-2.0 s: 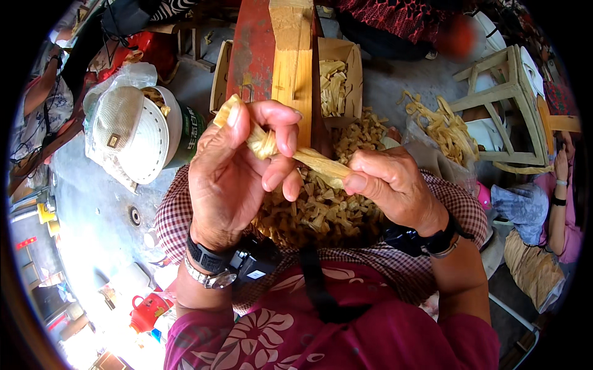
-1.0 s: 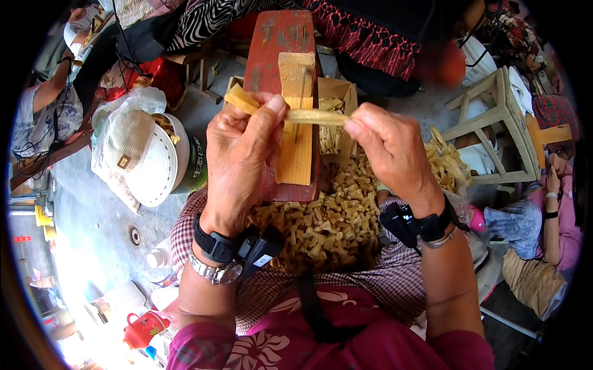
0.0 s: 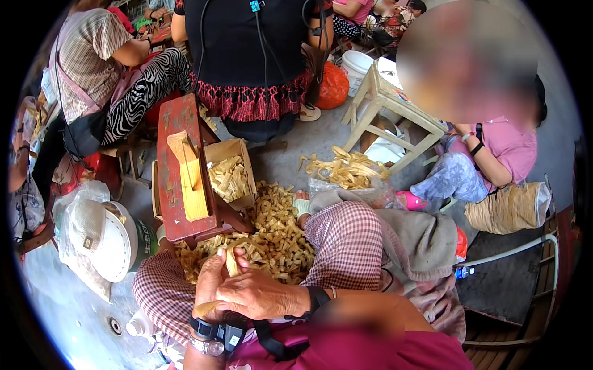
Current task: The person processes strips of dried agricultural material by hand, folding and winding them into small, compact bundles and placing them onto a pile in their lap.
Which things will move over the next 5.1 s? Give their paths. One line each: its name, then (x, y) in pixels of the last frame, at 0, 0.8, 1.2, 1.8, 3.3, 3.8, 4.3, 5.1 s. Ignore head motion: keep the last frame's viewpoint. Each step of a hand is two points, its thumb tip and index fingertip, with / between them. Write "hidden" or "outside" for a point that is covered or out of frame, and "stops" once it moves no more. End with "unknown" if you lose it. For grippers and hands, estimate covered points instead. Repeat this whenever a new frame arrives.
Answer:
pale yellow dried strip: (231, 265) (233, 266) (239, 286) (233, 297) (241, 257) (204, 223) (207, 182) (225, 281)
left hand: (221, 252)/(236, 252) (240, 287)/(243, 288) (239, 292)/(233, 289) (227, 299)/(231, 278) (220, 249)/(230, 249) (180, 215)/(183, 219) (175, 182)/(181, 193) (208, 264)/(223, 271)
right hand: (222, 305)/(225, 297) (241, 276)/(239, 272) (239, 279)/(247, 282) (240, 290)/(237, 286) (260, 268)/(264, 263) (226, 223)/(242, 225) (219, 181)/(231, 183) (235, 296)/(228, 302)

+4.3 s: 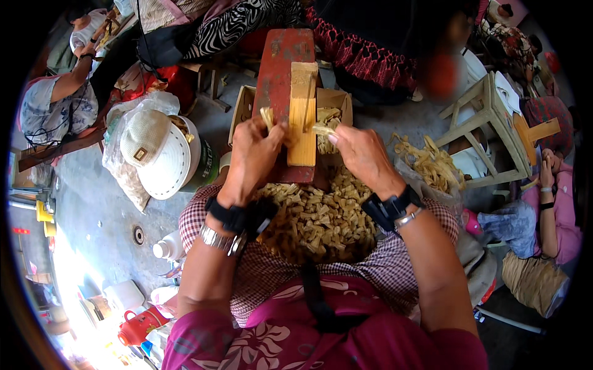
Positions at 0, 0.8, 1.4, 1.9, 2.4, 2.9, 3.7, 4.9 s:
pale yellow dried strip: (321, 130) (298, 241) (307, 229) (306, 240) (299, 245) (320, 245) (302, 239) (309, 235)
left hand: (284, 118)/(286, 132) (284, 215)/(298, 229) (306, 241)/(306, 254) (305, 245)/(306, 242) (296, 247)/(300, 229) (333, 256)/(331, 229) (269, 220)/(296, 221) (288, 225)/(286, 226)
right hand: (333, 134)/(343, 140) (307, 263)/(293, 264) (310, 241)/(305, 237) (309, 236)/(312, 235) (308, 245)/(305, 239) (330, 234)/(311, 225) (320, 247)/(323, 242) (332, 243)/(339, 236)

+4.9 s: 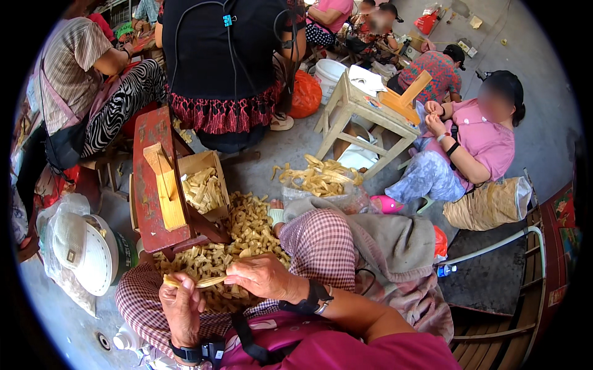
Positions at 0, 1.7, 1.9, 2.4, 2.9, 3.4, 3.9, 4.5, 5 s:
pale yellow dried strip: (206, 282) (243, 306) (245, 308) (245, 291) (226, 298) (224, 297) (231, 290) (232, 291) (220, 283)
left hand: (185, 279)/(185, 281) (222, 301)/(232, 303) (223, 305)/(230, 304) (235, 319)/(234, 319) (231, 324)/(225, 315) (215, 300)/(219, 283) (238, 304)/(231, 293) (234, 289)/(230, 288) (218, 282)/(218, 283)
right hand: (229, 282)/(231, 274) (250, 325)/(245, 319) (255, 327)/(245, 321) (249, 319)/(248, 310) (241, 309)/(223, 299) (229, 301)/(204, 274) (231, 289)/(222, 285) (234, 292)/(230, 290) (231, 293)/(233, 286)

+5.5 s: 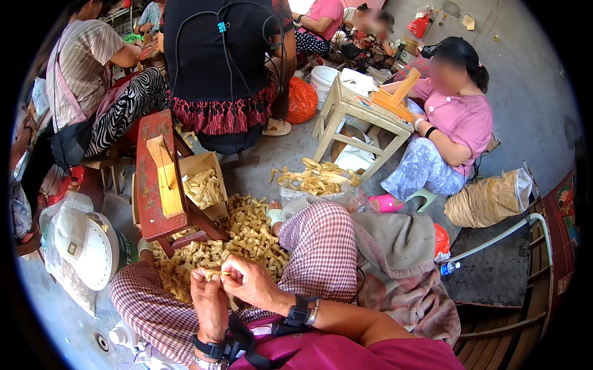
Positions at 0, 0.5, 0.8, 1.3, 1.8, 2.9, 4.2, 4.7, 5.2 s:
pale yellow dried strip: (215, 275) (220, 275) (214, 276) (216, 280) (224, 276) (224, 289) (231, 287) (237, 281) (246, 298)
left hand: (215, 273)/(212, 274) (211, 274)/(215, 275) (208, 274)/(212, 274) (223, 283)/(219, 280) (228, 280)/(223, 273) (225, 298)/(219, 287) (229, 290)/(222, 281) (238, 292)/(232, 285) (244, 304)/(236, 292)
right hand: (223, 277)/(226, 271) (225, 274)/(228, 270) (222, 281)/(217, 272) (227, 282)/(223, 277) (233, 276)/(235, 275) (228, 293)/(230, 290) (240, 291)/(239, 283) (240, 282)/(240, 275) (238, 296)/(249, 307)

